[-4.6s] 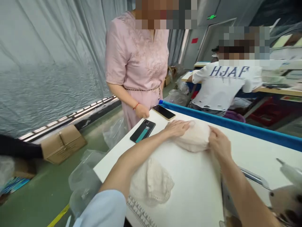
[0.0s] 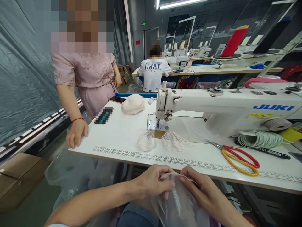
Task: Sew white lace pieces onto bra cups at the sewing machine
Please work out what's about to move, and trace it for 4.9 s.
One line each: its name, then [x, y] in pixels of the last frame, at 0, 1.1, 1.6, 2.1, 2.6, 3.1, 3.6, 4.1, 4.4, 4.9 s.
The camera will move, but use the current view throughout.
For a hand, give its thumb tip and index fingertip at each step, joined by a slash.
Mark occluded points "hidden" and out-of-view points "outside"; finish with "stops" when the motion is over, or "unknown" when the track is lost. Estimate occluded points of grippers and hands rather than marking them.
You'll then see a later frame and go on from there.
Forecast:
sheer mesh bra cup: [176, 201] [202, 129] [203, 175] [178, 194] [151, 176] [145, 139] [145, 137] [143, 141] stops
white lace piece: [147, 141] [147, 141] [147, 141] [147, 141] [147, 141] [150, 140] [156, 140] [151, 139] stops
pile of white lace pieces: [174, 141] [179, 135] [175, 136] [175, 136] [175, 136] [175, 136] [188, 126] stops
left hand: [175, 187]/[179, 183] [171, 139]/[174, 129] [199, 162]/[202, 156] [177, 194]/[177, 190] [156, 174]/[149, 173] [140, 134]/[138, 137] [155, 160]/[152, 140] [142, 131]/[142, 129] [146, 127]/[145, 129] [149, 130]/[145, 129]
right hand: [180, 176]/[183, 185] [223, 125]/[219, 133] [208, 160]/[202, 161] [189, 171]/[192, 190] unknown

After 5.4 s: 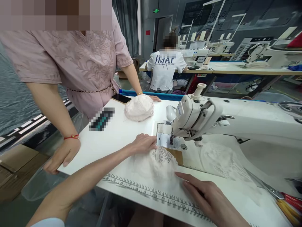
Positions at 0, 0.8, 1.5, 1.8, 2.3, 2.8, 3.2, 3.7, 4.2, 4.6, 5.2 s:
left hand: [156, 147]/[152, 146] [155, 146]/[151, 146] [170, 161]/[167, 150] [168, 158]/[168, 154] [173, 157]/[168, 154] [171, 153]/[167, 152] [171, 153]/[168, 154] [169, 152]/[166, 151] [167, 148]/[165, 149] [166, 147]/[165, 147] [171, 152]/[168, 152]

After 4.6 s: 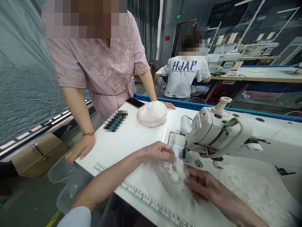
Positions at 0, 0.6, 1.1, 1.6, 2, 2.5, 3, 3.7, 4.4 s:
sheer mesh bra cup: [160, 177] [164, 183] [163, 182] [155, 172] [161, 165] [160, 157] [162, 156] [161, 156] [162, 161]
white lace piece: [175, 173] [175, 175] [176, 176] [164, 175] [169, 167] [175, 170] [173, 163] [171, 163] [172, 166]
left hand: [178, 161]/[176, 160] [183, 168]/[180, 167] [183, 170]/[180, 167] [172, 168]/[169, 165] [181, 164]/[180, 162] [173, 165]/[179, 170] [171, 175]/[173, 177] [163, 180]/[169, 172] outside/[176, 224]
right hand: [182, 181]/[186, 189] [179, 169]/[183, 175] [183, 166]/[191, 177] [173, 170]/[181, 185] [197, 172]/[182, 166] [193, 173]/[181, 167] [194, 173]/[181, 167] [193, 173]/[181, 168] [196, 174]/[182, 169]

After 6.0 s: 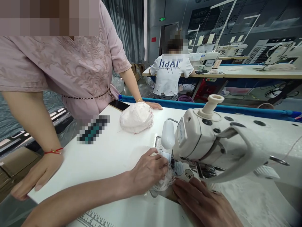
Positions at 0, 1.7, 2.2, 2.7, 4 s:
sheer mesh bra cup: [156, 170] [149, 153] [148, 151] [146, 151] [148, 168]
white lace piece: [165, 179] [166, 160] [163, 150] [165, 154] [172, 183]
left hand: [166, 169]/[162, 172] [171, 175]/[167, 176] [172, 175]/[164, 177] unknown
right hand: [187, 197]/[173, 187] [184, 194]/[175, 179] unknown

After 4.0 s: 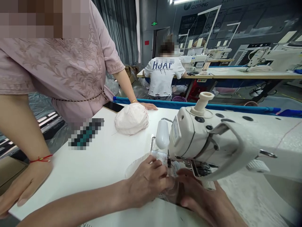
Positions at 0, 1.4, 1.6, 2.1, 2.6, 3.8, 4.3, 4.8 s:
sheer mesh bra cup: [144, 169] [144, 159] [144, 159] [146, 155] [162, 209] [162, 176] [166, 166] [166, 165]
white lace piece: [169, 183] [161, 156] [160, 156] [160, 155] [167, 193] [164, 181] [170, 169] [170, 167]
left hand: [169, 186]/[167, 181] [167, 175]/[168, 172] [170, 180]/[168, 174] [165, 174]/[161, 178] [168, 210]/[168, 184] unknown
right hand: [184, 194]/[180, 188] [179, 188]/[173, 168] [181, 191]/[174, 171] [181, 185]/[175, 173] [180, 188]/[178, 189] [182, 184]/[175, 167] [176, 203]/[173, 184] [188, 192]/[174, 190]

